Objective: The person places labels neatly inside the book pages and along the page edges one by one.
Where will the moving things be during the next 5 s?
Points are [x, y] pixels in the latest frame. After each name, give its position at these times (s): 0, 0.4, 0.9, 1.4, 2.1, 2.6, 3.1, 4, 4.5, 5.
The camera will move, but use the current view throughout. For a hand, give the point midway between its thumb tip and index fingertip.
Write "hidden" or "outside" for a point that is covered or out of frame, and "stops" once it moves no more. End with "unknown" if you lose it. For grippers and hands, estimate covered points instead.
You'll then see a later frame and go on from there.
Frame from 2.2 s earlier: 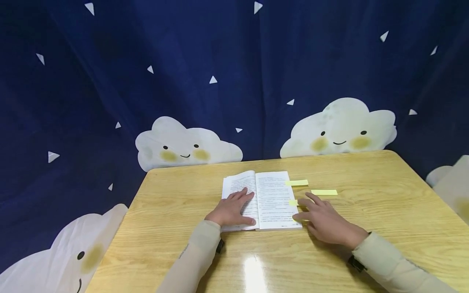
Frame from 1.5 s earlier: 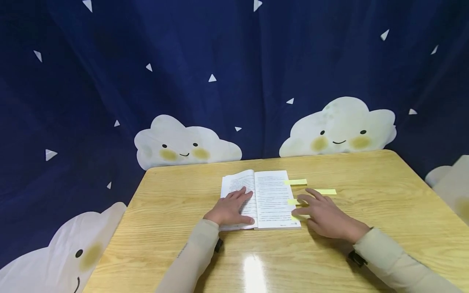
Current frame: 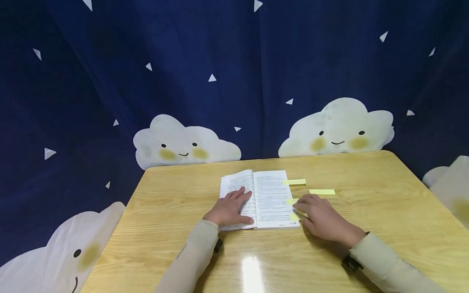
yellow sticky label: [297, 217] [296, 217] [296, 217] [295, 215] [293, 212] [287, 202] hidden hidden hidden hidden
left hand: [254, 206] [254, 205] [254, 206] [254, 205] [254, 206] [251, 203] [248, 200] [263, 197] [255, 210] [251, 211]
right hand: [299, 212] [304, 212] [299, 213] [298, 210] [296, 205] [289, 195] [275, 196] [265, 196] [259, 200] [266, 204]

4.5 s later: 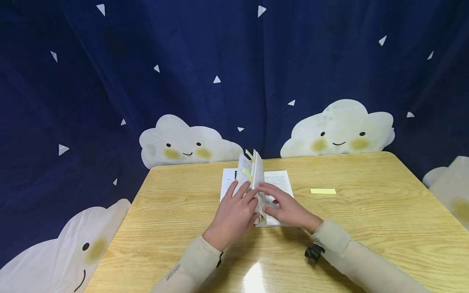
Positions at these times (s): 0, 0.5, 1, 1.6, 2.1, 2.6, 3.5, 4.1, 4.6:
open paperback book: [258, 193] [258, 195] [259, 195] [258, 197] [261, 198] [261, 198] [264, 200] stops
right hand: [261, 198] [269, 202] [278, 212] [282, 216] [285, 216] [288, 211] [295, 214] [294, 211] [297, 208]

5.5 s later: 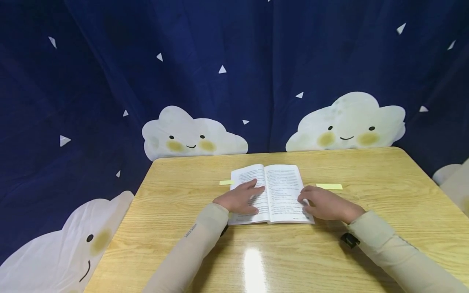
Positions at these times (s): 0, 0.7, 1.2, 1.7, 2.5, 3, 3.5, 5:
right hand: [302, 204] [330, 182] stops

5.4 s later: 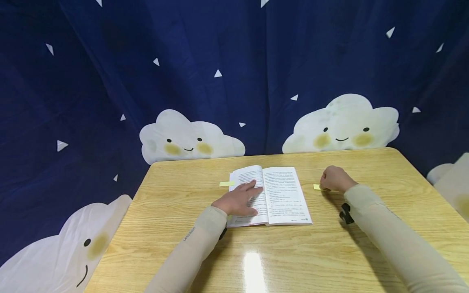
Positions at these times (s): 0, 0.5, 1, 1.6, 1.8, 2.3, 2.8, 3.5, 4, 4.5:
right hand: [328, 186] [329, 185] [328, 185] [327, 185] [328, 185] [327, 185] [327, 185] [328, 184] [327, 185] [319, 182]

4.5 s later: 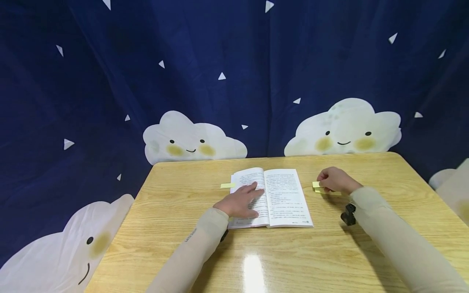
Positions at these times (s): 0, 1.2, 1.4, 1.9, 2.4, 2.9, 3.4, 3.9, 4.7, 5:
yellow sticky label: [317, 184] [302, 176] stops
right hand: [321, 185] [305, 174] [304, 174] [301, 174] [300, 175] [299, 176] [299, 177] [300, 178] [302, 175] [304, 173]

